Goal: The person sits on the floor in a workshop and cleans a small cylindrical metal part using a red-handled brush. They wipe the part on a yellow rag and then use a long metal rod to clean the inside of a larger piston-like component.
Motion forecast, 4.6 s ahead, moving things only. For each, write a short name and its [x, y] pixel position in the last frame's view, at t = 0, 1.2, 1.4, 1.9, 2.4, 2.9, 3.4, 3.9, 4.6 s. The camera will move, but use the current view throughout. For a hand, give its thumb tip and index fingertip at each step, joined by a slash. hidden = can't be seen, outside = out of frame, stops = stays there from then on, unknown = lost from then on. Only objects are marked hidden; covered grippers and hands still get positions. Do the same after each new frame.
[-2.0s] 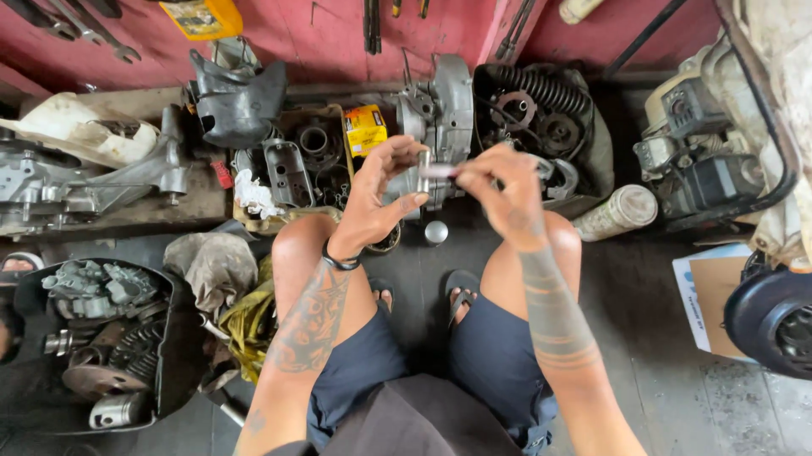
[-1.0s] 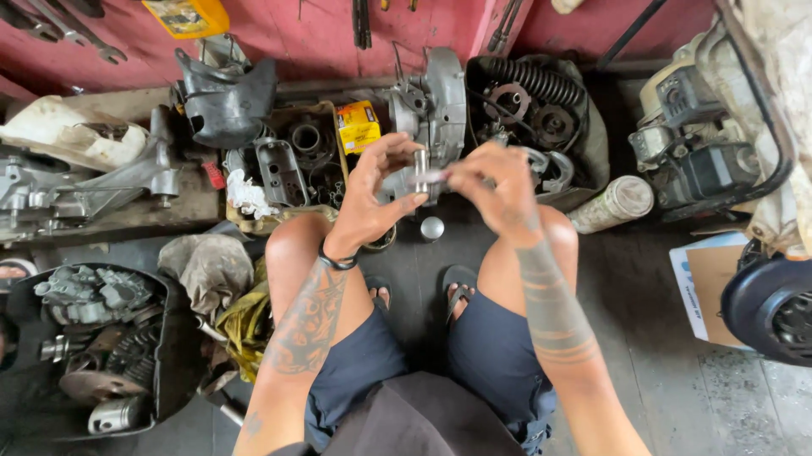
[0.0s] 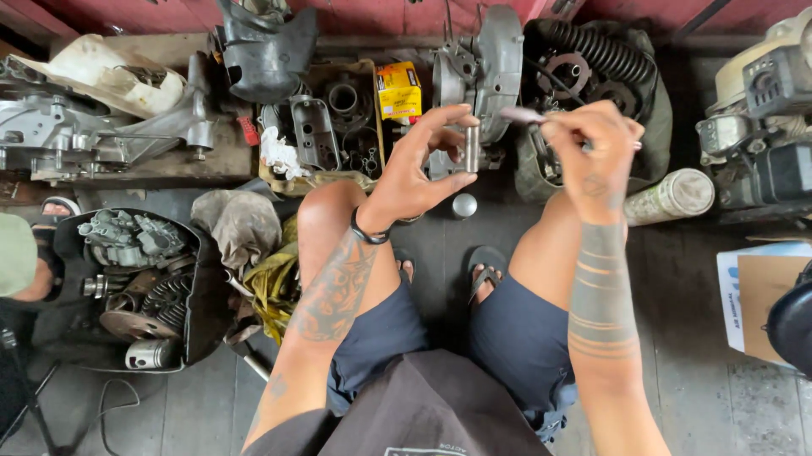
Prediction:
red-handled brush: [558, 124] [511, 151] [513, 148] [505, 151] [507, 160] [513, 159] [531, 148] [534, 142] [516, 157]
right hand: [544, 130]/[547, 128] [504, 151]/[506, 149] [494, 151]/[499, 144] [489, 155]/[497, 144] [490, 161]/[500, 151] [491, 166]/[502, 155] [504, 155]/[512, 148] [511, 149]/[516, 145] [500, 157]/[504, 155]

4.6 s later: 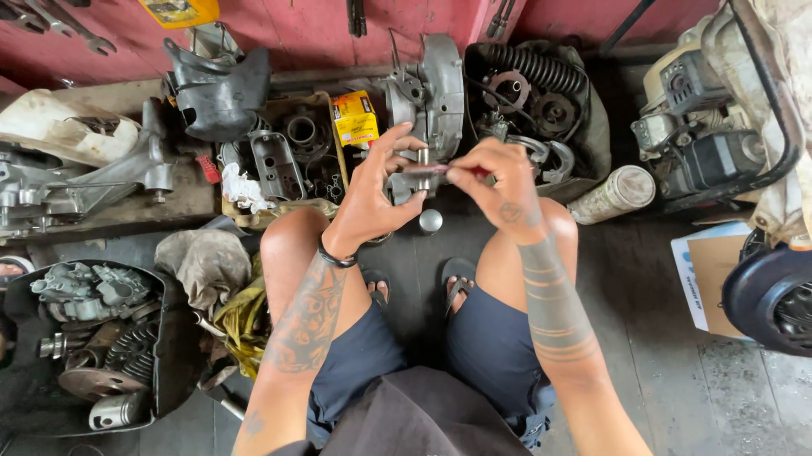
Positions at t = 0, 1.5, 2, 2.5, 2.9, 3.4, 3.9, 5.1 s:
small steel piston pin: [424, 170] [420, 170] [422, 172] [426, 168] [424, 162] [423, 164] [422, 161] [411, 158]
red-handled brush: [464, 170] [470, 166] [465, 180] [484, 158] [466, 172] [484, 153] [479, 156] [496, 155]
left hand: [423, 195]/[407, 123] [421, 191]/[396, 124] [423, 192]/[401, 125] [429, 190]/[404, 123] [429, 190]/[404, 121] [427, 187]/[404, 121] [427, 186]/[403, 119] [417, 170]/[403, 132]
right hand: [450, 171]/[454, 168] [456, 169]/[461, 161] [449, 181]/[453, 174] [459, 165]/[463, 160] [449, 175]/[457, 168] [460, 162]/[468, 154] [463, 162]/[469, 155] [478, 157]/[480, 151]

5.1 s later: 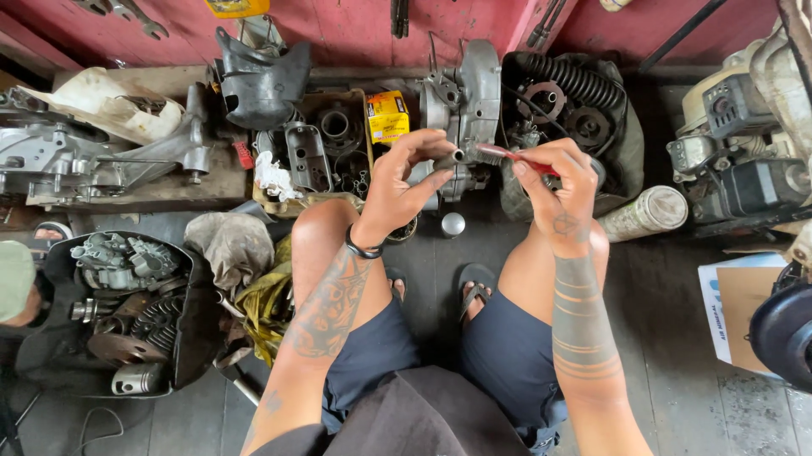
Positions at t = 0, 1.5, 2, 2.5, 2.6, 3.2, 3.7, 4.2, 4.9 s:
small steel piston pin: [448, 160] [440, 161] [433, 180] [440, 199] [437, 197] [436, 200] [425, 185] [405, 189] [422, 173]
red-handled brush: [533, 163] [528, 174] [521, 196] [500, 218] [504, 217] [500, 221] [521, 236] [542, 231] [488, 213]
left hand: [452, 173]/[443, 134] [444, 170]/[439, 140] [434, 187]/[443, 164] [432, 200]/[450, 191] [431, 197]/[447, 189] [434, 201]/[447, 195] [411, 185]/[427, 187] [415, 196]/[417, 173] [410, 173]/[415, 160]
right hand: [514, 164]/[517, 158] [505, 172]/[509, 168] [506, 190]/[505, 192] [501, 207]/[504, 222] [495, 222]/[498, 214] [496, 224]/[495, 237] [513, 218]/[498, 237] [536, 197]/[520, 200] [484, 217]/[481, 198]

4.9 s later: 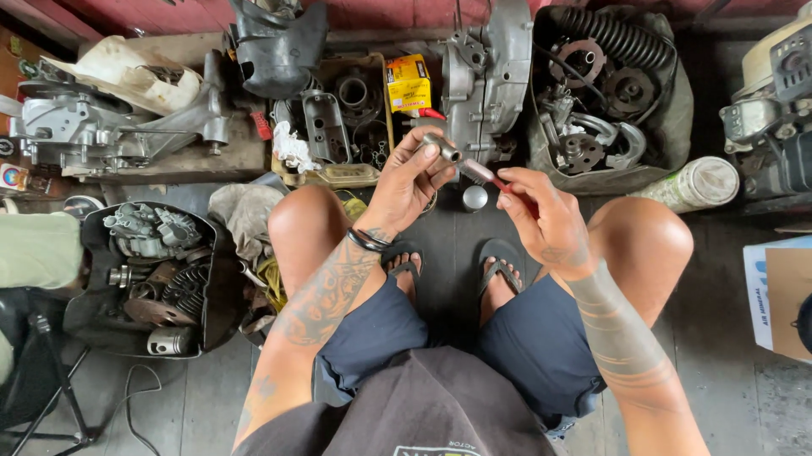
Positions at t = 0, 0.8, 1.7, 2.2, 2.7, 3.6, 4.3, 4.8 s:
small steel piston pin: [441, 147] [447, 150] [448, 152] [459, 170] [458, 165] [409, 125] [354, 148] [359, 171]
red-handled brush: [510, 191] [510, 183] [501, 186] [520, 229] [503, 206] [565, 220] [650, 267] [569, 214]
left hand: [429, 147]/[434, 133] [439, 150]/[441, 143] [449, 156]/[439, 139] [457, 176]/[462, 140] [455, 171]/[460, 139] [400, 131]/[407, 106] [341, 144]/[349, 135] [357, 177]/[354, 155]
right hand: [506, 195]/[503, 175] [505, 190]/[504, 171] [507, 191]/[497, 180] [507, 211]/[499, 215] [494, 206]/[490, 205] [575, 182]/[556, 194] [647, 244]/[633, 241] [566, 220]/[568, 221]

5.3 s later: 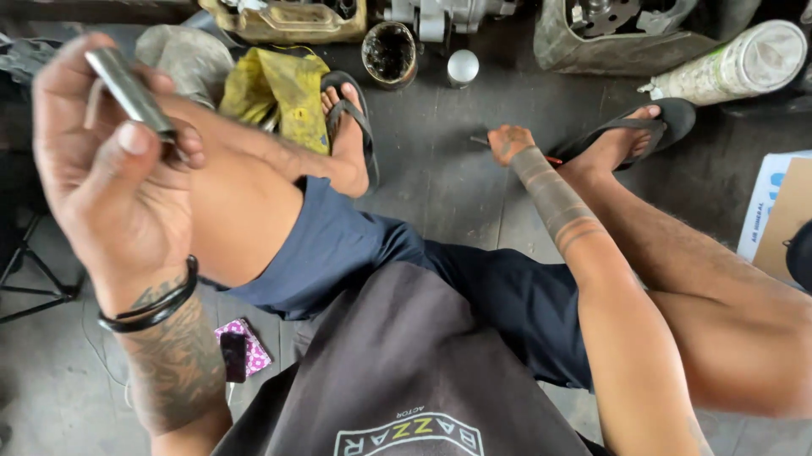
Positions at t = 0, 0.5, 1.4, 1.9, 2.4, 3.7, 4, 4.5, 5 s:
small steel piston pin: [131, 96] outside outside outside outside outside outside hidden hidden
red-handled brush: [505, 148] [468, 149] [477, 150] stops
silver piston: [462, 67] [462, 67] [462, 67] [455, 67] [477, 28] [519, 11] outside outside outside
left hand: [142, 125]/[95, 40] outside outside outside outside [486, 56]/outside [501, 54]/outside [499, 36]/outside [496, 35]/outside
right hand: [495, 144]/[497, 141] [461, 148]/[461, 147] [455, 84]/[472, 41] [450, 78]/[467, 52] [482, 53]/[494, 5] [535, 66]/outside outside outside outside

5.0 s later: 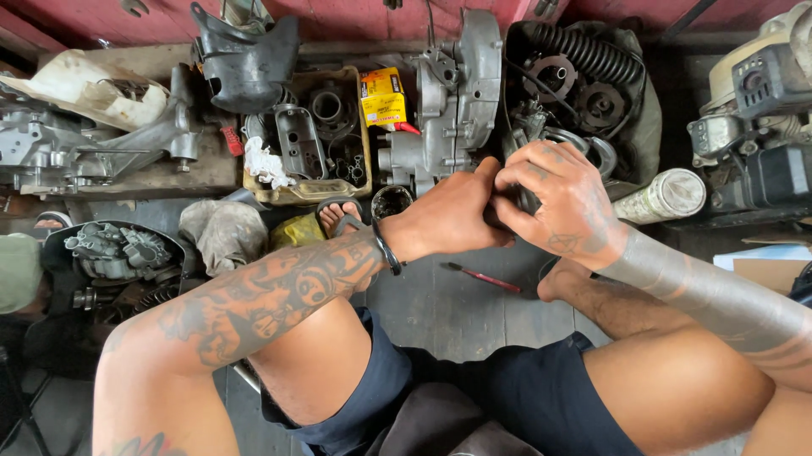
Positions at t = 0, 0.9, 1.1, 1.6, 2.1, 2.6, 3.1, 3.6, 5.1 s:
small steel piston pin: hidden [541, 166] [556, 162] [542, 175] [520, 187] [515, 190] [513, 190] [508, 193] [361, 146]
silver piston: [510, 205] [488, 176] [477, 169] [479, 173] [484, 182] [487, 185] [486, 185] [483, 187] [357, 150]
left hand: [506, 240]/[490, 196] [495, 193]/[489, 153] [482, 162]/[486, 139] [476, 174]/[485, 140] [481, 185]/[492, 152] [483, 187]/[496, 161] [480, 186]/[495, 158] [479, 188]/[493, 157] [341, 159]/[361, 122]
right hand: [486, 192]/[495, 186] [560, 170]/[571, 157] [580, 166]/[576, 139] [566, 179]/[559, 159] [539, 192]/[535, 175] [536, 196]/[531, 181] [535, 203]/[531, 186] [528, 206]/[521, 190] [577, 3]/[588, 8]

